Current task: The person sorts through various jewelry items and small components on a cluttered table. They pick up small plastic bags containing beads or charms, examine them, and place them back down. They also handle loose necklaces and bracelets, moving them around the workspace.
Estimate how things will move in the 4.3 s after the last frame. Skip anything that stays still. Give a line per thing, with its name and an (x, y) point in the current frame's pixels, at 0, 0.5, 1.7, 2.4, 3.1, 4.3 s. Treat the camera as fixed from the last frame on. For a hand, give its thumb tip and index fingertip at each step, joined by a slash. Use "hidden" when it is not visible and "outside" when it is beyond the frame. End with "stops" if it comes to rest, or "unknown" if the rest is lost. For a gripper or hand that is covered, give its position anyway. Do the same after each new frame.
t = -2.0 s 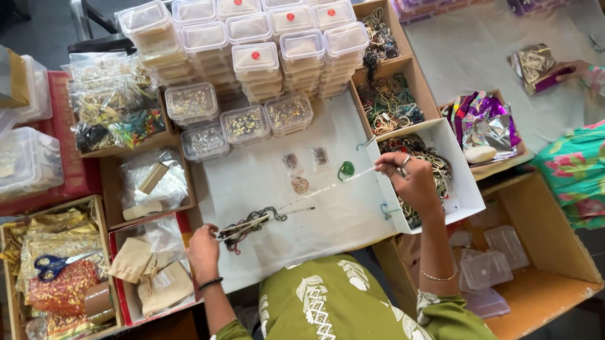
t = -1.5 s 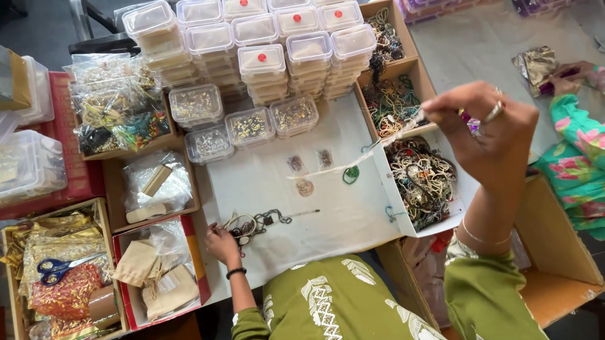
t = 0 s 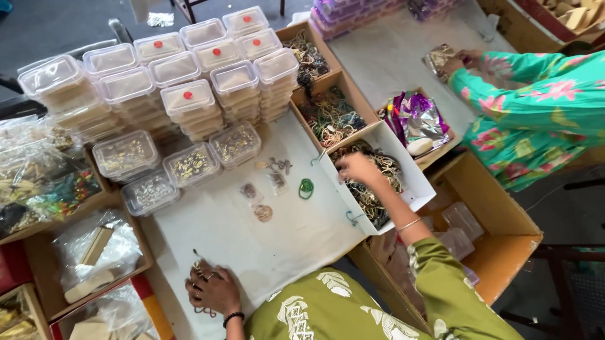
tangled bunch of dark necklaces: (199, 279) (213, 272) (186, 278) (262, 246) (326, 162) hidden
left hand: (216, 267)/(200, 263) (233, 254)/(213, 249) (202, 272)/(188, 265) (243, 249)/(242, 247) (246, 234)/(251, 228) (292, 147)/(296, 152)
right hand: (337, 176)/(335, 163) (349, 164)/(350, 157) (290, 176)/(283, 173) (268, 232)/(258, 230) (334, 142)/(325, 137) (319, 209)/(318, 198)

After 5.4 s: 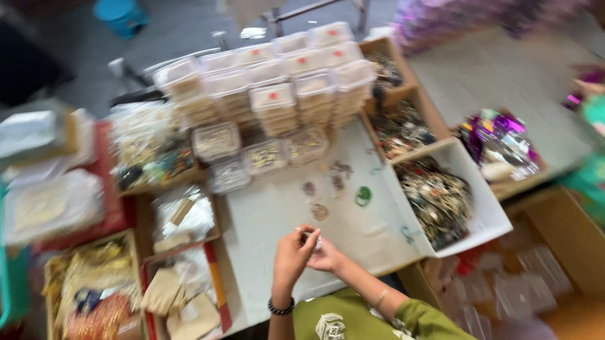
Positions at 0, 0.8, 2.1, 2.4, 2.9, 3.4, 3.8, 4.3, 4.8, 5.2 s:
small clear zip bag: hidden hidden hidden hidden hidden hidden hidden (180, 295) (242, 244) (284, 220)
left hand: (315, 232)/(312, 231) (203, 281)/(198, 283) (214, 281)/(196, 277) (208, 285)/(202, 280) (200, 282)/(198, 282) (199, 285)/(193, 285) (206, 287)/(200, 291) (180, 291)/(178, 290) (237, 238)/(237, 235) (268, 211)/(264, 214)
right hand: (307, 233)/(301, 235) (330, 214)/(336, 222) (329, 216)/(333, 227) (330, 216)/(334, 227) (330, 216)/(335, 226) (339, 212)/(342, 222) (343, 208)/(349, 216) (339, 211)/(345, 218) (280, 237)/(275, 242) (296, 226)/(295, 227)

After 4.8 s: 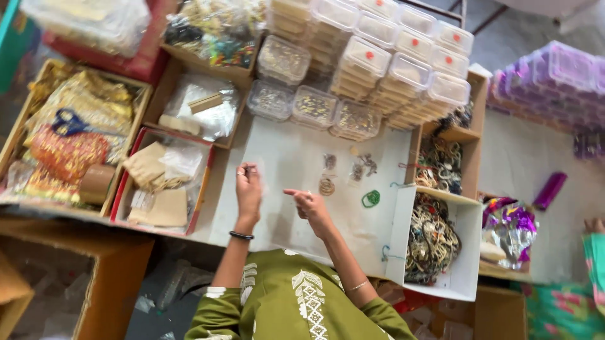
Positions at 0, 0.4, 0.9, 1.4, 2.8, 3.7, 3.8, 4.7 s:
small dark bead strand: hidden hidden hidden hidden (310, 191) (297, 205) (296, 205) hidden
small clear zip bag: (255, 176) (307, 179) (322, 194) (316, 185) (312, 194) (298, 205) (298, 205) (287, 188)
left hand: (254, 167)/(255, 165) (299, 163)/(292, 163) (327, 191)/(323, 186) (318, 182)/(314, 181) (305, 197)/(307, 195) (289, 220)/(291, 213) (288, 218)/(289, 213) (279, 189)/(279, 188)
right hand: (296, 192)/(287, 193) (314, 192)/(311, 192) (322, 196)/(322, 195) (331, 190)/(326, 191) (319, 205)/(321, 201) (303, 220)/(301, 215) (303, 217)/(303, 215) (344, 183)/(337, 180)

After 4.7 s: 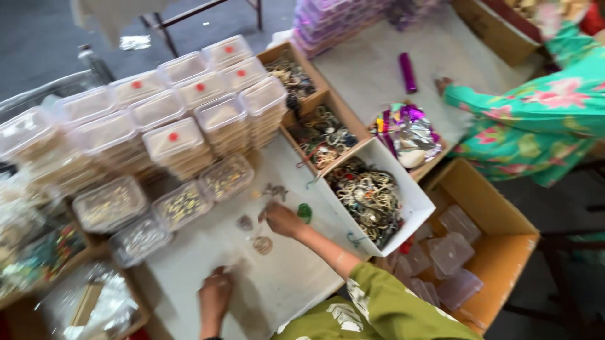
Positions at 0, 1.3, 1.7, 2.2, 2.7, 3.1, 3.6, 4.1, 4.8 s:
bead necklace with cream pendant: (274, 192) (268, 247) (289, 228) (250, 277) (257, 278) (266, 254) (275, 229) (278, 228) (280, 233)
small clear zip bag: (233, 269) (184, 273) stops
left hand: (228, 278)/(227, 277) (257, 245)/(266, 238) (244, 297)/(253, 284) (234, 268)/(246, 256) (251, 262)/(260, 255) (266, 252)/(253, 252) outside outside outside
right hand: (267, 220)/(261, 223) (272, 235)/(266, 233) (283, 217)/(280, 219) (266, 295)/(269, 302) (261, 274)/(252, 265) (267, 249)/(256, 254) (274, 219)/(264, 220) (277, 219)/(269, 219) (279, 224)/(272, 224)

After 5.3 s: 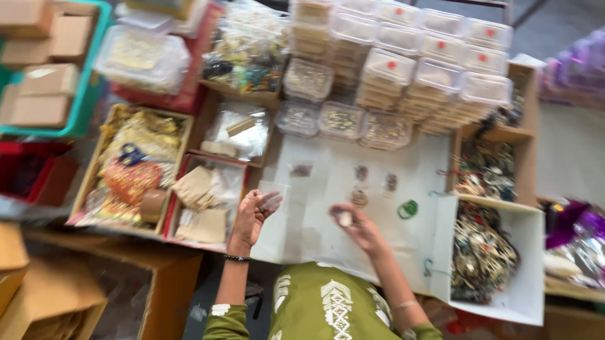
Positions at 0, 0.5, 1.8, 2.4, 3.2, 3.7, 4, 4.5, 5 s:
bead necklace with cream pendant: (343, 217) (348, 219) (361, 219) (371, 216) (387, 210) (384, 217) (380, 217) (373, 210) (384, 209)
small clear zip bag: (272, 196) (334, 198) (356, 216) (363, 219) (358, 213) (355, 209) (354, 210) (350, 212) (346, 208)
left hand: (259, 195)/(261, 194) (321, 195)/(309, 189) (355, 224)/(357, 190) (364, 235)/(366, 205) (358, 229)/(357, 204) (358, 225)/(353, 201) (357, 225)/(353, 200) (357, 227)/(351, 202) (355, 222)/(349, 200)
right hand: (349, 206)/(340, 208) (343, 207)/(340, 208) (354, 215)/(355, 217) (364, 214)/(361, 216) (393, 194)/(381, 199) (389, 199)/(377, 205) (386, 201)/(374, 207) (379, 194)/(366, 201) (392, 192)/(377, 199)

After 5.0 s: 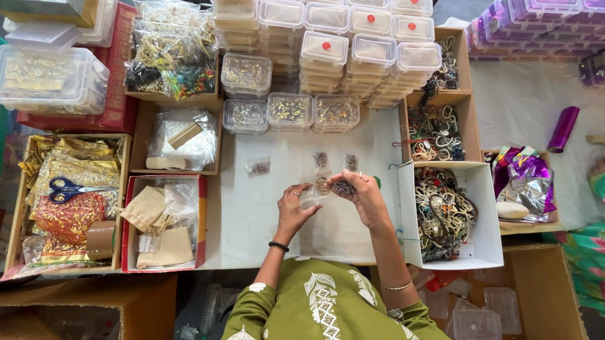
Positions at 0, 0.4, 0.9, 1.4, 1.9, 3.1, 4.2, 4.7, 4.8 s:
bead necklace with cream pendant: (343, 189) (347, 187) (352, 181) (357, 180) (362, 178) (323, 192) (324, 193) (407, 186) (397, 169)
small clear zip bag: (309, 195) (304, 195) (306, 198) (304, 201) (310, 207) (310, 197) (321, 194) (407, 184) (398, 168)
left hand: (320, 206)/(310, 186) (315, 204)/(302, 182) (316, 210)/(308, 184) (313, 214)/(305, 189) (314, 223)/(310, 196) (320, 209)/(309, 186) (323, 205)/(323, 184) (289, 169)/(319, 166) (289, 168)/(321, 164)
right hand: (348, 171)/(335, 180) (352, 169)/(340, 178) (357, 166)/(345, 173) (361, 165)/(349, 172) (367, 163)/(356, 170) (328, 181)/(318, 182) (336, 189)/(338, 185) (395, 174)/(395, 172) (392, 174)/(390, 169)

